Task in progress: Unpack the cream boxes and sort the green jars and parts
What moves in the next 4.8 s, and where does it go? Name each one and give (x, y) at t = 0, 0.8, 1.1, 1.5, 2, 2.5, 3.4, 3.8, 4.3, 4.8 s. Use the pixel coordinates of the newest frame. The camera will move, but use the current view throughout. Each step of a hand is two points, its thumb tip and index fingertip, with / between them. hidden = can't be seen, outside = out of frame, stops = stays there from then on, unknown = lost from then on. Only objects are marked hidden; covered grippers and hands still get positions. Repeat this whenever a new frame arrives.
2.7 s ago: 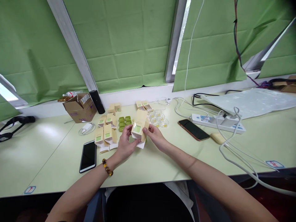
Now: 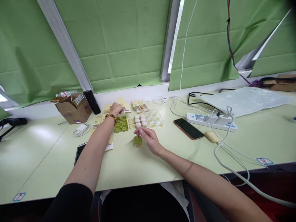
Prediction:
cream cardboard box: (123, 105) (129, 108) stops
green jar base: (137, 141) (137, 141) (137, 141) (137, 141) (137, 141) (135, 139) (129, 135) (122, 132) stops
clear plastic jar cover: (137, 145) (137, 145) (137, 145) (137, 145) (137, 145) (135, 144) (132, 138) (134, 134) (138, 126) (137, 126)
left hand: (123, 105)/(122, 108) (130, 106)/(128, 106) unknown
right hand: (140, 130)/(135, 135) (138, 132)/(133, 138) (138, 131)/(134, 136) (140, 128)/(138, 128) (138, 138)/(138, 132) (135, 148)/(134, 138) (131, 143)/(131, 130) (131, 141)/(132, 128) (139, 128)/(140, 125) (138, 129)/(137, 129)

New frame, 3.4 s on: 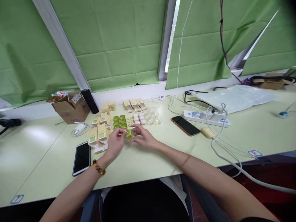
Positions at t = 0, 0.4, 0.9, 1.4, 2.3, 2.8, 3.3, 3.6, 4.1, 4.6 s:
green jar base: (129, 133) (122, 130) stops
clear plastic jar cover: (132, 136) (133, 132) (138, 124) (137, 124) (146, 128) (148, 113) (157, 114) (160, 125) stops
left hand: (127, 131)/(126, 134) (120, 126)/(119, 129) stops
right hand: (131, 141)/(130, 128) (131, 139)/(131, 126) (139, 125)/(140, 123) (138, 127)/(137, 127) (150, 115)/(145, 127) (155, 114)/(148, 112) (159, 117)/(159, 119) (164, 127)/(165, 130) (166, 130)/(164, 131) (165, 128)/(164, 126)

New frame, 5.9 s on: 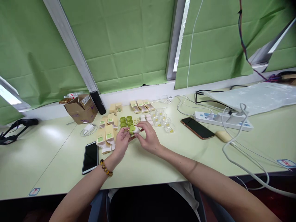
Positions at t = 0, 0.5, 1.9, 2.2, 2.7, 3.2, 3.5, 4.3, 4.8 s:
white inner jar pot: (136, 130) (135, 131) (133, 133) (133, 133) (136, 130) (143, 119) (145, 119) (146, 122) (151, 123)
right hand: (136, 134)/(135, 128) (137, 133)/(133, 129) (137, 135)/(133, 131) (134, 134)/(132, 130) (137, 133)/(134, 127) (145, 119)/(144, 117) (148, 117)/(144, 116) (145, 125)/(145, 116) (154, 125)/(151, 121)

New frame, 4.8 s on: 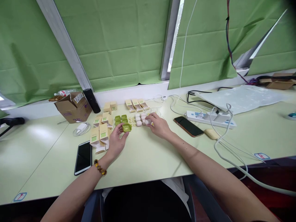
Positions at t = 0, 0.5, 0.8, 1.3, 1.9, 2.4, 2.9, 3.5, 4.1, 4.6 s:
left hand: (128, 131)/(124, 124) (128, 132)/(124, 124) (128, 132)/(125, 124) (128, 132)/(125, 124) (129, 132)/(124, 123) (128, 133)/(126, 122) (128, 132)/(127, 131) (128, 131)/(126, 132) (129, 133)/(126, 134) (127, 132)/(125, 125)
right hand: (148, 124)/(146, 119) (147, 129)/(145, 125) (147, 128)/(145, 124) (148, 129)/(145, 122) (142, 123)/(139, 119) (131, 134)/(125, 123) (131, 135)/(128, 125) (129, 137)/(129, 127) (129, 138)/(128, 128) (130, 134)/(131, 123)

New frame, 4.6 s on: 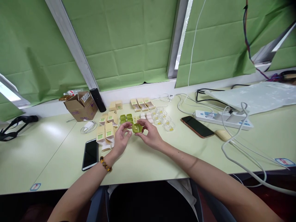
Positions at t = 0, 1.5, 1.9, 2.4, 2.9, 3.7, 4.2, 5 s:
green jar base: (137, 128) (135, 132) (131, 128) (130, 127) (129, 126) (130, 126) (130, 127) (123, 120)
left hand: (133, 131)/(131, 124) (135, 136)/(138, 127) (132, 132)/(131, 123) (131, 130)/(129, 122) (130, 130)/(127, 122) (130, 131)/(127, 123) (131, 131)/(126, 123) (120, 122)/(127, 122)
right hand: (135, 133)/(136, 122) (139, 130)/(136, 132) (142, 129)/(140, 128) (144, 131)/(142, 131) (143, 124)/(142, 127) (142, 127)/(142, 129) (142, 130)/(142, 131) (136, 143)/(138, 143)

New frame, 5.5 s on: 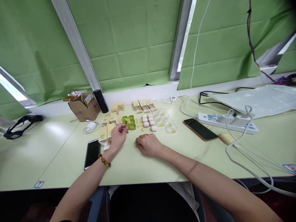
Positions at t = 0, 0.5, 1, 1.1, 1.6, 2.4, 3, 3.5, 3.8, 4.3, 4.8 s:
green jar base: (131, 126) (133, 130) stops
cream cardboard box: (115, 109) (115, 109) (115, 109) (115, 109) (115, 109) (115, 109) (115, 109) (115, 109) (115, 109) (116, 109) (121, 104)
left hand: (128, 126)/(127, 128) (130, 134)/(130, 139) (132, 135)/(131, 140) (132, 135)/(131, 140) (131, 135)/(130, 139) (132, 134)/(130, 139) (129, 130)/(129, 131) (117, 122)/(118, 119) (115, 118)/(115, 116) (116, 109)/(115, 105) unknown

